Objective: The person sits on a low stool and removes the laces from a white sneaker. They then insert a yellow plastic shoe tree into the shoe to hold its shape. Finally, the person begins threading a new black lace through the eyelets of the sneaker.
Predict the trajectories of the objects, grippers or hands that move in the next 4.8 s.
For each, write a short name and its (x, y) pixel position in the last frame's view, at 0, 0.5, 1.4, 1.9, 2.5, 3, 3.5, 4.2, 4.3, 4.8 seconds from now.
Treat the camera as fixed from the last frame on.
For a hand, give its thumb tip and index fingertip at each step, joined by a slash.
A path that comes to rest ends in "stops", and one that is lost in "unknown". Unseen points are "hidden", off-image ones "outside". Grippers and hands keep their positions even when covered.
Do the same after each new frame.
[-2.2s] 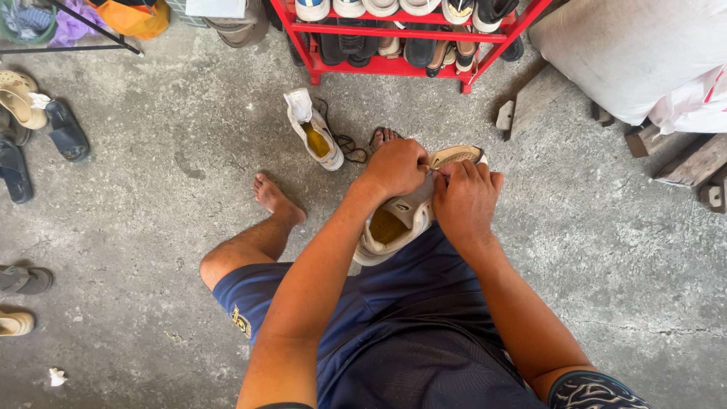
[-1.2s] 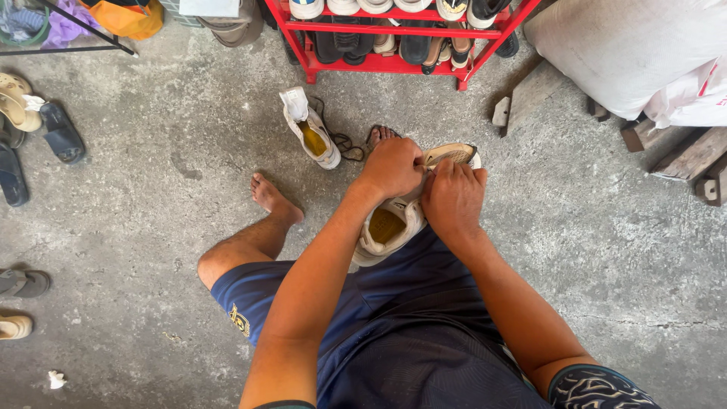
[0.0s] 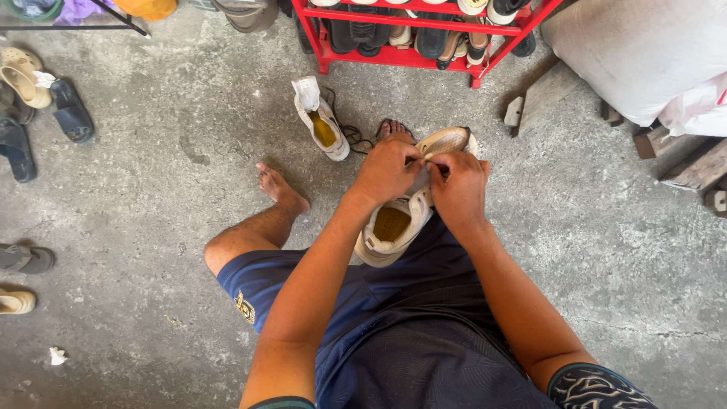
white sneaker with yellow insole: (417, 199) (416, 195) (420, 194) (422, 190) (429, 190) (431, 189) (436, 193) stops
black shoelace: hidden hidden (422, 143) (429, 141) (436, 103) (428, 128) (444, 108) (448, 134) (449, 128) (442, 149)
left hand: (421, 164)/(420, 162) (415, 151)/(417, 159) (422, 140)/(412, 137) (422, 152)/(422, 148) (433, 148)/(425, 146) (428, 134)/(417, 123) (441, 160)/(431, 162) (443, 153)/(438, 149) (444, 158)/(438, 156) (437, 144)/(432, 135)
right hand: (431, 166)/(433, 162) (425, 164)/(427, 160) (425, 151)/(428, 146) (427, 125)/(432, 122) (444, 49)/(444, 50) (433, 148)/(434, 142) (446, 85)/(453, 85) (446, 126)/(452, 128) (448, 117)/(453, 119) (442, 150)/(446, 148)

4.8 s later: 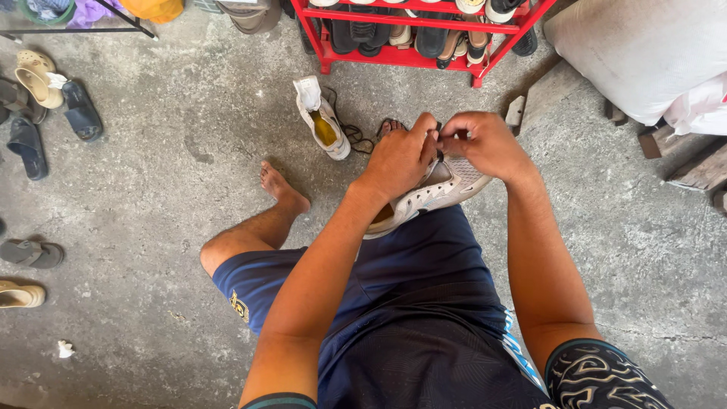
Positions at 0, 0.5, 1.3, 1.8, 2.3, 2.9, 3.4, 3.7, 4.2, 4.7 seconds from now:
white sneaker with yellow insole: (429, 190) (431, 189) (429, 188) (425, 178) (421, 186) (410, 191) (415, 188) (414, 184) stops
black shoelace: (438, 144) (433, 144) (444, 126) (476, 95) (502, 81) (426, 132) (414, 131) (436, 126) (450, 131) (444, 129)
left hand: (434, 139)/(429, 130) (432, 138)/(422, 132) (430, 137)/(418, 131) (435, 134)/(436, 111) (452, 162)/(449, 156) (428, 112)/(445, 114) (392, 49)/(399, 28) (448, 141)/(452, 136) (453, 144)/(461, 138) (454, 146)/(459, 143)
right hand: (439, 145)/(443, 143) (442, 146)/(436, 141) (450, 113)/(445, 114) (495, 45)/(485, 47) outside (429, 148)/(420, 165) (436, 171)/(419, 175) (462, 112)/(434, 124) (458, 113)/(451, 132) (442, 125)/(441, 129)

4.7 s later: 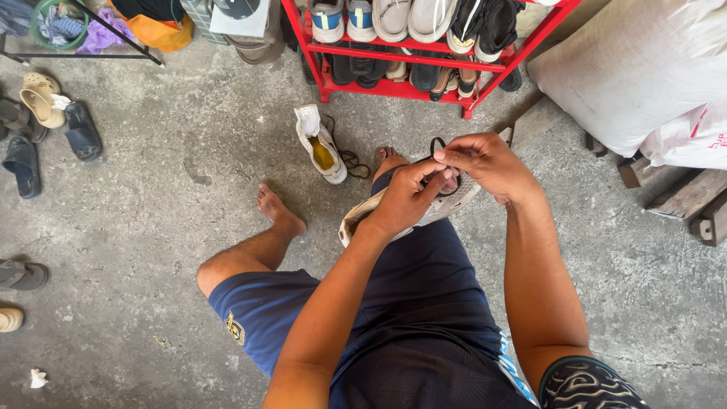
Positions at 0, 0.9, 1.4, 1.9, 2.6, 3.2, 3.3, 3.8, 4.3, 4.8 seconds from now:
white sneaker with yellow insole: (413, 207) (412, 198) (410, 189) (414, 207) (404, 204) (402, 197) (401, 197) (403, 199) stops
black shoelace: (441, 160) (463, 125) (468, 104) (458, 139) (426, 169) (425, 169) (424, 169) (424, 169) (428, 187) (429, 187)
left hand: (450, 175)/(455, 173) (446, 169)/(454, 171) (443, 158)/(451, 161) (429, 174)/(420, 170) (434, 210)/(429, 205) (431, 206)/(430, 200) (432, 206)/(430, 200) (432, 207)/(433, 200) (432, 207)/(429, 204) (432, 207)/(429, 206)
right hand: (438, 156)/(438, 160) (501, 22)/(496, 17) outside (499, 57)/(497, 61) (435, 182)/(432, 169) (436, 186)/(432, 180) (436, 185)/(432, 180) (434, 194)/(428, 186) (441, 192)/(427, 195) (436, 197)/(427, 193)

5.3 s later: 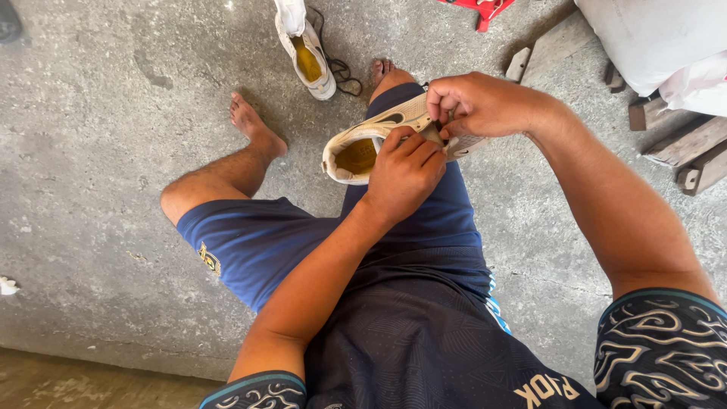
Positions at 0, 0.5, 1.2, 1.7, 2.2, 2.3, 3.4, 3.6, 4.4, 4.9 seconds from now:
black shoelace: (440, 125) (434, 131) (430, 119) (429, 126) (424, 108) (429, 110) (436, 117) (432, 111) (437, 119) (436, 110)
left hand: (442, 162)/(438, 158) (440, 157)/(434, 159) (437, 152)/(433, 155) (434, 149)/(429, 155) (435, 143)/(429, 147) (439, 145)/(432, 146) stops
right hand: (444, 133)/(436, 121) (440, 144)/(432, 133) (439, 135)/(428, 117) (442, 130)/(434, 115) (444, 117)/(441, 104) (447, 116)/(444, 105) (451, 131)/(462, 121) (448, 134)/(464, 120) (445, 141)/(462, 126) (444, 134)/(455, 119)

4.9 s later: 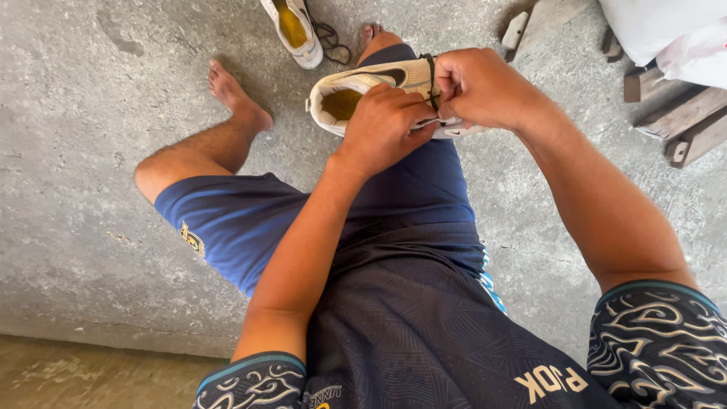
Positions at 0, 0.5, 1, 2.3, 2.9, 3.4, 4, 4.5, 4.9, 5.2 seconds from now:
white sneaker with yellow insole: (398, 99) (406, 95) (406, 97) (415, 116) (415, 117) (418, 115) (416, 114) (422, 111) (416, 114) (416, 114)
black shoelace: (433, 86) (431, 81) (433, 75) (466, 126) (454, 110) (490, 113) (515, 106) (550, 94) (490, 104) (445, 109)
left hand: (433, 129)/(428, 122) (431, 119)/(430, 111) (429, 114)/(435, 99) (454, 113)/(451, 95) (452, 116)/(451, 104) (454, 126)/(451, 114) (456, 133)/(454, 125) (463, 141)/(455, 93) (428, 116)/(432, 97) (436, 115)/(448, 104)
right hand: (441, 112)/(452, 97) (443, 113)/(454, 106) (463, 111)/(469, 110) (459, 131)/(460, 112) (461, 134)/(464, 112) (521, 113)/(525, 97) (516, 109)/(527, 105) (593, 78)/(597, 79) (523, 92)/(562, 55) (451, 139)/(459, 127)

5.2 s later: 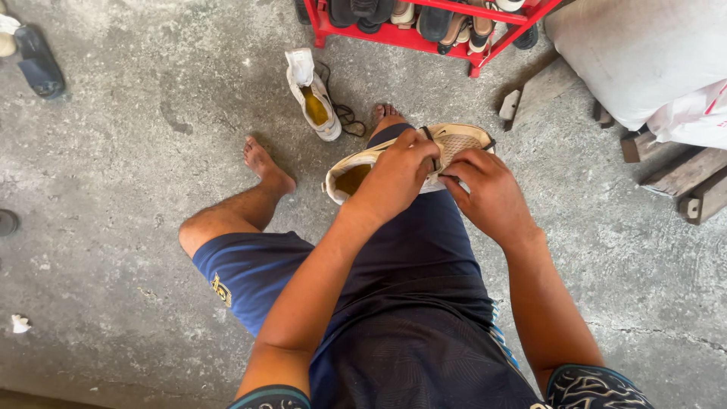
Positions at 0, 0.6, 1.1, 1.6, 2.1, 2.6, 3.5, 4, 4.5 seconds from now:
white sneaker with yellow insole: (410, 165) (416, 169) (423, 166) (424, 171) (427, 169) (428, 166) (423, 166) (409, 178) (409, 178)
black shoelace: (434, 159) (440, 180) (444, 175) (448, 185) (444, 179) (445, 183) (434, 169) (457, 164) (439, 116)
left hand: (428, 165)/(437, 155) (433, 181)/(431, 181) (436, 176)/(433, 173) (440, 192)/(436, 184) (438, 186)/(434, 171) (441, 182)/(438, 162) (429, 134)/(422, 130) (435, 134)/(431, 130) (433, 76)/(434, 60)
right hand: (441, 183)/(445, 173) (445, 190)/(447, 186) (447, 179)/(452, 180) (448, 190)/(456, 198) (447, 190)/(454, 192) (452, 190)/(459, 196) (456, 186)/(458, 196) (490, 160)/(476, 153) (447, 83)/(446, 64)

